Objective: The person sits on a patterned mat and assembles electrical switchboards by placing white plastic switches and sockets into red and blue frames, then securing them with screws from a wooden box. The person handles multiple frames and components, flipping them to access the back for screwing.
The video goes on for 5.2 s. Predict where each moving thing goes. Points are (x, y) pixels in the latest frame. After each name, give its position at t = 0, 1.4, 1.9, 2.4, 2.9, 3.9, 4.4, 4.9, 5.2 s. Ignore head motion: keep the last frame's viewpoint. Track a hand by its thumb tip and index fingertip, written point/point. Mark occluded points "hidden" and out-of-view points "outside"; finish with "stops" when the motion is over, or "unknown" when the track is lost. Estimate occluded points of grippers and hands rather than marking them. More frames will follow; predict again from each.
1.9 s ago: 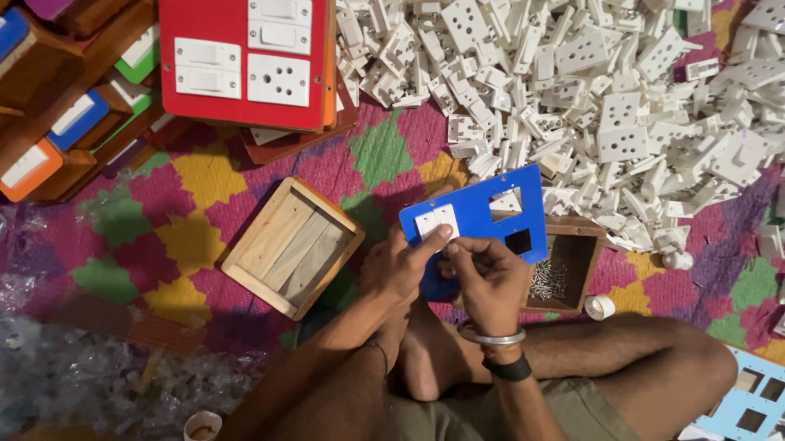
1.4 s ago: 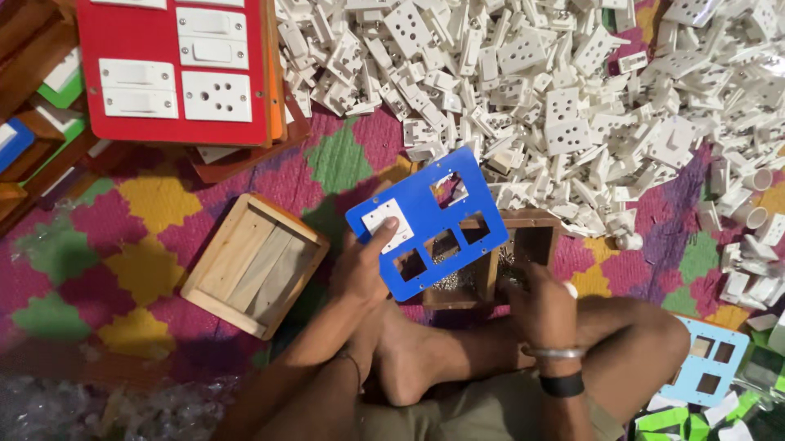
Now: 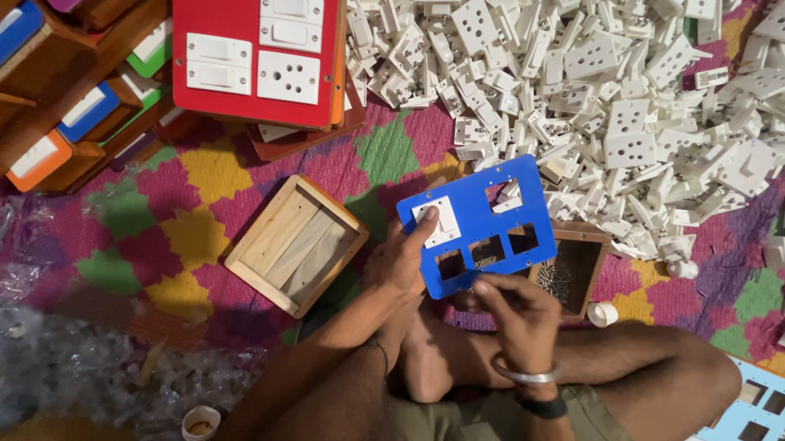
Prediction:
left hand: (432, 211)/(442, 182) (427, 218)/(430, 201) (423, 220)/(435, 196) (428, 214)/(446, 194) (444, 230)/(448, 204) (449, 238)/(455, 205) (426, 217)/(441, 192) (412, 201)/(456, 189) (413, 205)/(458, 191)
right hand: (481, 285)/(482, 274) (440, 246)/(442, 251) (434, 251)/(449, 264) (542, 287)/(549, 280) (577, 286)/(577, 273) (466, 221)/(472, 214) (559, 271)/(565, 265) (553, 285)/(558, 280) (565, 272)/(554, 261)

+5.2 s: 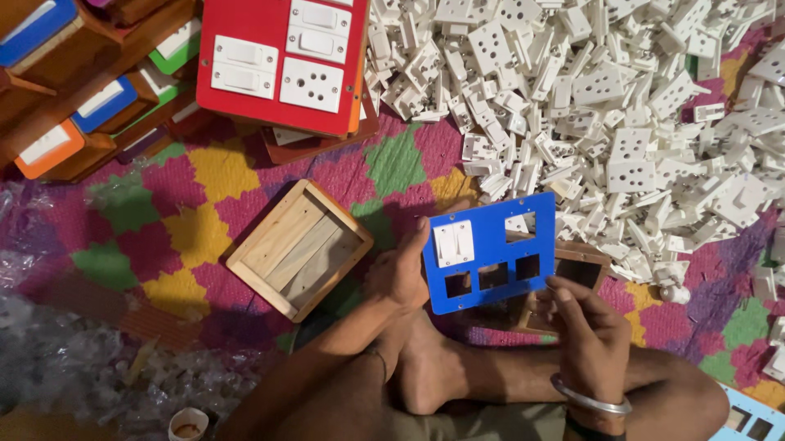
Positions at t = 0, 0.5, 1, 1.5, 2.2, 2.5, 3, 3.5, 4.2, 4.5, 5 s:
blue switchboard plate: (489, 252) (493, 254) (492, 261) (478, 253) (511, 260) (525, 267) (474, 205) (455, 187) (464, 194) (464, 191) (461, 187)
left hand: (420, 219)/(464, 208) (429, 229)/(446, 223) (427, 233)/(440, 228) (410, 224)/(445, 207) (453, 315)/(467, 248) (451, 274)/(494, 264) (442, 278)/(449, 255) (436, 253)/(441, 225) (441, 265)/(434, 277) stops
right hand: (564, 294)/(553, 282) (459, 241)/(461, 231) (445, 245)/(463, 249) (545, 274)/(548, 286) (571, 288)/(567, 278) (587, 269)/(575, 257) (565, 231)/(551, 212) (478, 297)/(468, 272) (478, 257)/(473, 254) (474, 256)/(469, 253) (471, 254)/(466, 251)

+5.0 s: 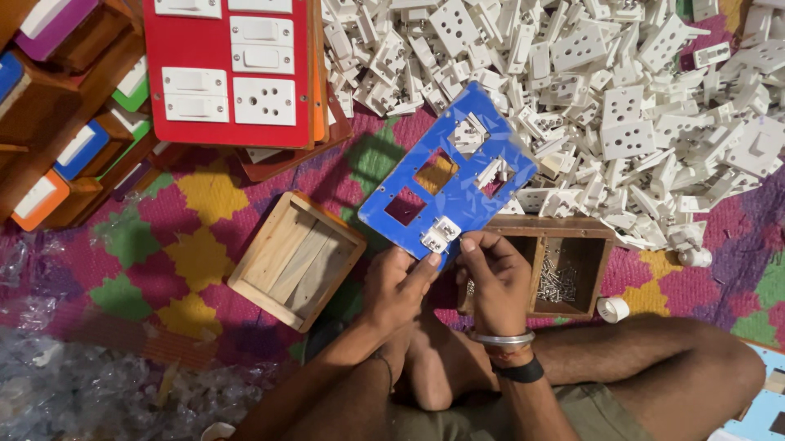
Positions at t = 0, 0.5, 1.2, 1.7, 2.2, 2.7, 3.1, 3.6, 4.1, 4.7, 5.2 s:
blue switchboard plate: (449, 175) (438, 172) (440, 169) (442, 170) (447, 170) (443, 168) (432, 167) (432, 169) (444, 177) (489, 195) (488, 193)
left hand: (438, 256)/(430, 276) (428, 253)/(426, 230) (432, 250)/(431, 221) (435, 250)/(441, 226) (439, 252)/(434, 261) (436, 249)/(430, 250) (427, 247)/(427, 227) (431, 246)/(435, 226) (439, 254)/(433, 249) (447, 272)/(439, 261) (440, 275)/(439, 263)
right hand: (469, 244)/(465, 240) (453, 251)/(458, 243) (469, 263)/(471, 236) (481, 279)/(483, 271) (466, 256)/(461, 251) (454, 252)/(453, 246) (443, 272)/(447, 253) (482, 277)/(472, 268) (481, 275)/(478, 273) (479, 243)/(478, 236) (471, 245)/(477, 238)

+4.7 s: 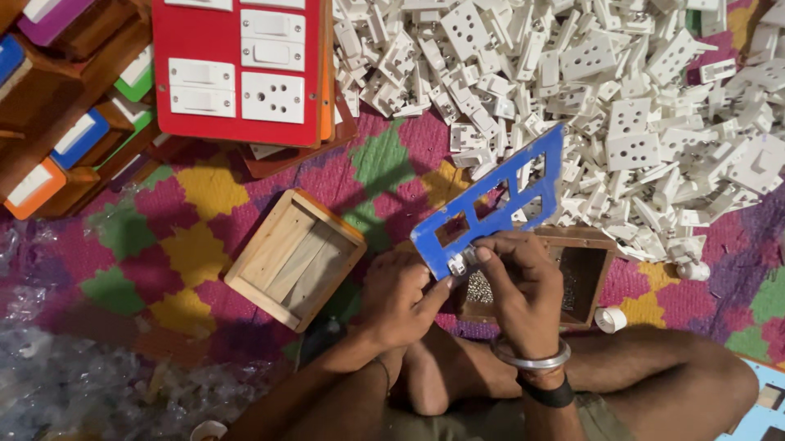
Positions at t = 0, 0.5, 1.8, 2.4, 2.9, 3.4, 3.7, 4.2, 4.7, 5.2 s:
blue switchboard plate: (493, 203) (493, 202) (467, 194) (496, 203) stops
left hand: (448, 280)/(441, 269) (441, 283)/(440, 270) (440, 268)/(437, 259) (443, 278)/(442, 266) (441, 280)/(440, 268) (437, 283)/(434, 274) stops
right hand: (482, 252)/(481, 245) (474, 254)/(482, 248) (478, 290)/(479, 287) (468, 269)/(470, 258) (463, 259)/(473, 253) (454, 261)/(466, 256) (451, 262)/(463, 254) (451, 264)/(465, 256) (456, 258)/(466, 257) (463, 257)/(481, 253)

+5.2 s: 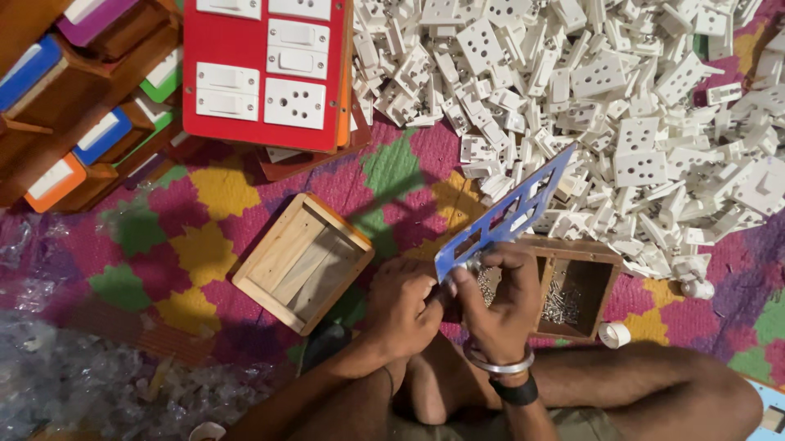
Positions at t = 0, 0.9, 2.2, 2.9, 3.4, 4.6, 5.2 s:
blue switchboard plate: (507, 214) (512, 235) (470, 270) (474, 269) (482, 273) (475, 268) (484, 276)
white rocker switch: hidden hidden hidden (682, 95) (515, 255) (501, 244) (512, 256)
white rocker switch: hidden hidden hidden hidden hidden (637, 106) (536, 277)
left hand: (440, 293)/(441, 284) (451, 292)/(462, 274) (396, 230)/(442, 228) (409, 230)/(446, 220) (418, 232)/(457, 221) (406, 225)/(445, 216) (418, 230)/(461, 224)
right hand: (472, 266)/(489, 263) (518, 263)/(520, 256) outside (690, 96)/(706, 92) (524, 253)/(525, 228) (636, 103)/(656, 72) (559, 268)/(551, 248)

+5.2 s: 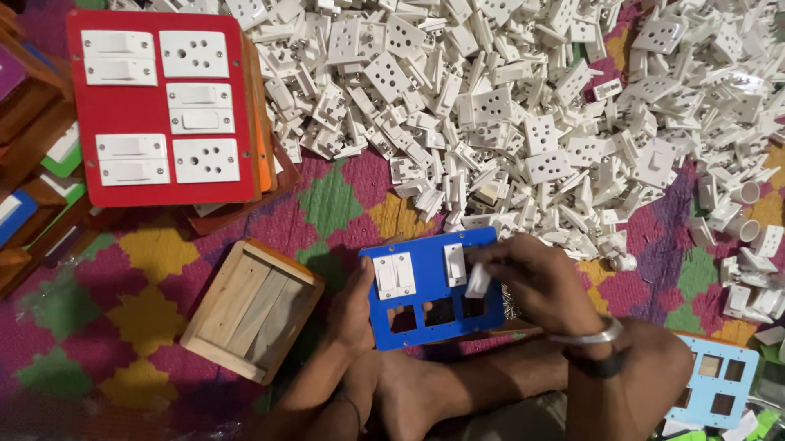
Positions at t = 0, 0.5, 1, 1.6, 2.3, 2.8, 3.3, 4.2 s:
blue switchboard plate: (433, 288) (432, 286) (430, 286) (414, 266) (422, 275) stops
white rocker switch: (455, 265) (454, 262) (454, 260) (424, 236) (443, 247) (444, 248) (447, 251) (443, 255)
white rocker switch: (478, 281) (472, 257) (471, 251) (442, 230) (460, 242) (462, 242) (465, 246) (461, 250)
left hand: (364, 257)/(406, 242) (363, 261)/(401, 244) (362, 263)/(400, 241) (331, 254)/(367, 227) (351, 253)/(387, 233) (353, 250)/(390, 232) (357, 254)/(395, 235) (350, 259)/(401, 238)
right hand: (496, 269)/(486, 252) (471, 269)/(483, 255) (471, 265)/(477, 256) (503, 302)/(500, 283) (509, 298)/(509, 282) (498, 285)/(493, 277) (484, 276)/(481, 266) (474, 268)/(498, 242)

